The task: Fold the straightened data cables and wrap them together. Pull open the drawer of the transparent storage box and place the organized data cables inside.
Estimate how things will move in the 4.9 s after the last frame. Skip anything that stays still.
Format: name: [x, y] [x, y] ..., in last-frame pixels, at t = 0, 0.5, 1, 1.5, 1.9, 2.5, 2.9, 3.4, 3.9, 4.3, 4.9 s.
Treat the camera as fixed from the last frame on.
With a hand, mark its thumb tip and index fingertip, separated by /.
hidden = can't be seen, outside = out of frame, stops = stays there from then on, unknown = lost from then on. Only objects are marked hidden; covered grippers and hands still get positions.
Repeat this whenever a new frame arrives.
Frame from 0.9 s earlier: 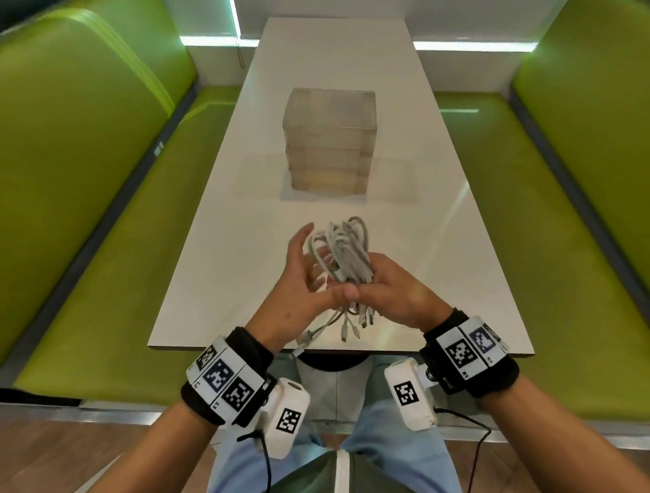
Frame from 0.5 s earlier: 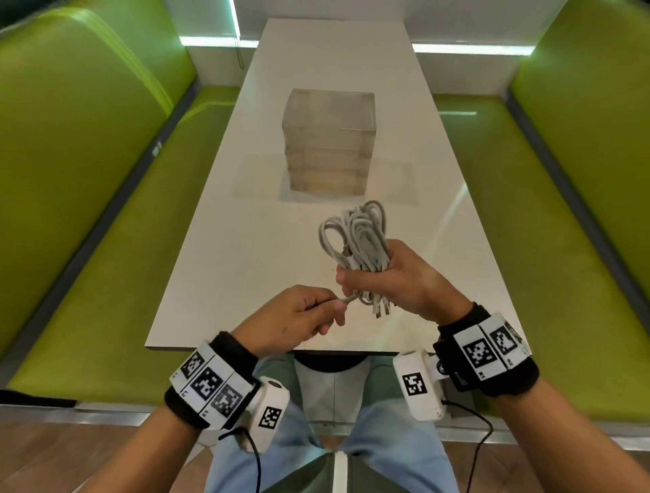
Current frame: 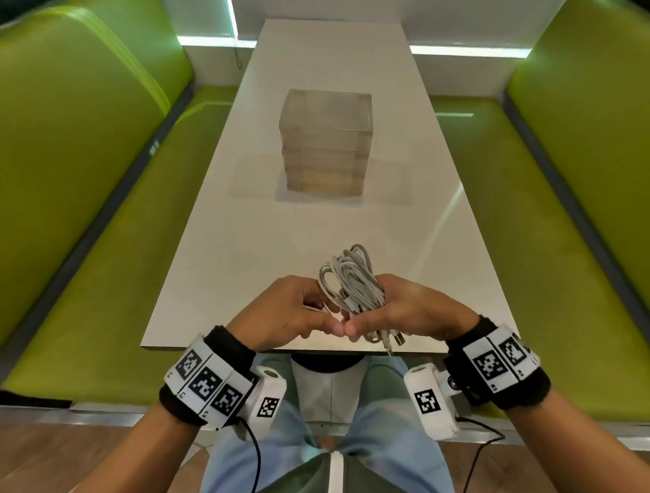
bundle of white data cables: [354, 288] [367, 263] [342, 278] [376, 248] [324, 281] [317, 281] [306, 267] [276, 228] [266, 213] [285, 235] [285, 243]
transparent storage box: [326, 140] [326, 140] [326, 140] [326, 140] [326, 140] [326, 140] [326, 140] [326, 140] [338, 187] [347, 208] [350, 212]
clear drawer with yellow handle: hidden hidden hidden hidden hidden hidden hidden hidden [325, 242] [349, 273] [340, 274]
left hand: [347, 328]/[347, 314] [315, 294]/[312, 257] [314, 282]/[307, 250] [324, 291]/[312, 258] [350, 277]/[327, 234] [343, 267]/[333, 263] [328, 254]/[315, 251] [293, 211]/[277, 202] [291, 213]/[283, 178] [312, 250]/[320, 211] [308, 259]/[319, 221]
right hand: [341, 330]/[345, 322] [338, 279]/[333, 280] [319, 314]/[323, 306] [344, 254]/[345, 261] [304, 312]/[296, 298] [300, 319]/[288, 309] [293, 303]/[285, 302] [329, 155]/[335, 117] [388, 166]/[377, 156] [354, 248]/[352, 196] [368, 253]/[369, 236]

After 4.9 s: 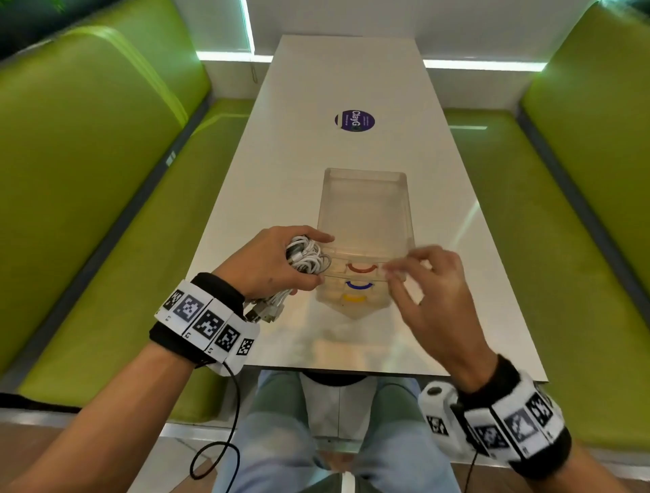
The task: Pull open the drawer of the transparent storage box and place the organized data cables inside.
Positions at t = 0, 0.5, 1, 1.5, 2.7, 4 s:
bundle of white data cables: [301, 262] [304, 267] [310, 269] [316, 283] [357, 298] [346, 312]
clear drawer with yellow handle: [355, 296] [358, 299] [352, 336] [359, 349] [359, 349] [363, 326]
left hand: [323, 280]/[335, 240] [330, 285]/[336, 243] [337, 283]/[338, 243] [350, 273]/[341, 249] [341, 262]/[347, 234] [335, 264]/[348, 237]
right hand: [385, 275]/[386, 257] [355, 325]/[349, 294] [352, 368]/[348, 351] [330, 348]/[344, 268] [344, 317]/[367, 308] [364, 350]/[362, 347]

